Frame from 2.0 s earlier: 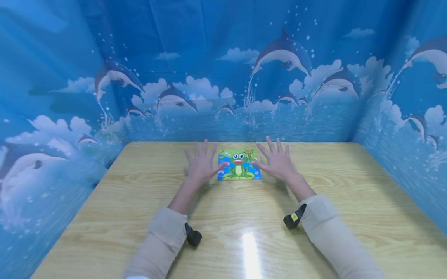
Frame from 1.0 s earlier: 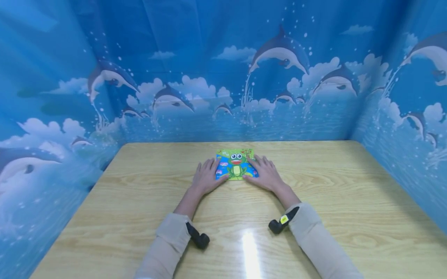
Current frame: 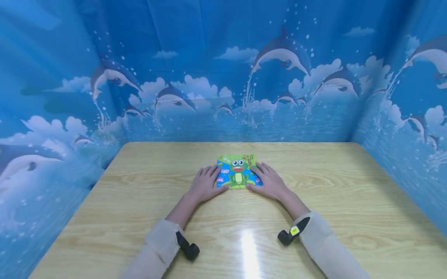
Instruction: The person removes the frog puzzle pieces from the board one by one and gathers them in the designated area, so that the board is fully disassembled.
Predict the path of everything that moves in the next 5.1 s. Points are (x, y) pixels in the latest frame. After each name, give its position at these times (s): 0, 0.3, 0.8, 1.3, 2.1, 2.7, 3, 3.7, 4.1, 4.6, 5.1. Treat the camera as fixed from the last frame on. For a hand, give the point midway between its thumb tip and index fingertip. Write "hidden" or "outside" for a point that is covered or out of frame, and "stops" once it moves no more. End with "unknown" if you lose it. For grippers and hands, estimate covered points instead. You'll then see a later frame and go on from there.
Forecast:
frog puzzle board: (238, 171) (239, 175) (239, 180) (239, 185) (238, 193) (238, 198) (239, 200) stops
green and blue puzzle piece: (225, 161) (225, 161) (225, 161) (225, 161) (225, 161) (225, 161) (225, 161) (225, 161) (225, 161) (225, 161) (218, 188)
right hand: (248, 176) (249, 180) (250, 185) (250, 191) (250, 200) (250, 205) (251, 208) (253, 211) (244, 197) (228, 187) (227, 189)

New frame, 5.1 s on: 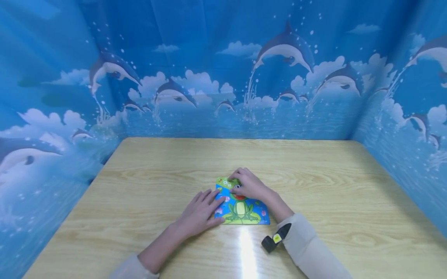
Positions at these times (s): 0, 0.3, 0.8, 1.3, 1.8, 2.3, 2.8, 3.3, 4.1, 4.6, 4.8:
green and blue puzzle piece: (225, 186) (226, 185) (226, 186) (226, 186) (227, 185) (227, 186) (226, 185) (227, 185) (229, 184) (248, 178) (259, 178)
right hand: (228, 186) (228, 186) (228, 186) (228, 186) (228, 186) (229, 186) (229, 185) (229, 186) (230, 185) (248, 178) (258, 177)

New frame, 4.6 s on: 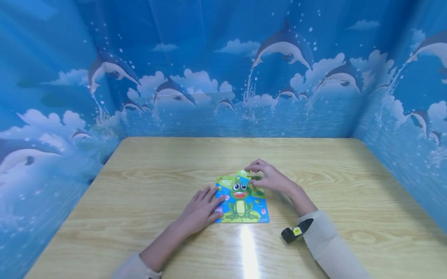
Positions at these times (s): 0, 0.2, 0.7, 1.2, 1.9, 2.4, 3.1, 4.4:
green and blue puzzle piece: (244, 177) (254, 177) (271, 180) (275, 183) stops
right hand: (247, 177) (257, 176) (274, 178) (278, 182) (278, 183) (279, 182) (276, 180) (238, 186)

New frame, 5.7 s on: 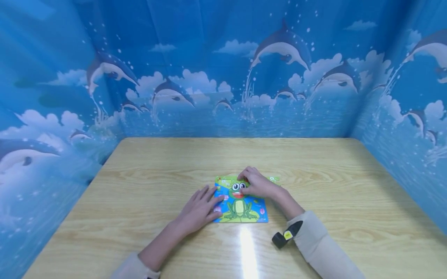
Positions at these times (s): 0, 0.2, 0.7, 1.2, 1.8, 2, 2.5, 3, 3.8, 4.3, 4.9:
frog eyes puzzle piece: (239, 184) (239, 184) (238, 185) (238, 185) (238, 185) (239, 184) (238, 184) (239, 185) (239, 184) (241, 182) (265, 176)
right hand: (238, 186) (238, 186) (238, 185) (239, 185) (241, 183) (241, 183) (241, 183) (241, 184) (241, 183) (243, 181) (268, 174)

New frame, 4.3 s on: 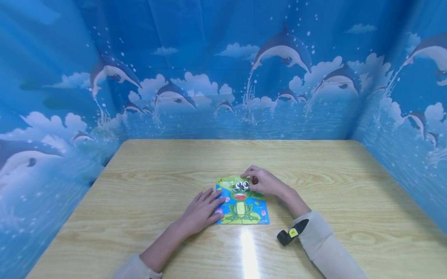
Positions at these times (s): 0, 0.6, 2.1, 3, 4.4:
frog eyes puzzle piece: (242, 184) (267, 178) (293, 184) (293, 184) hidden
right hand: (244, 182) (269, 176) (297, 182) (296, 182) (266, 177)

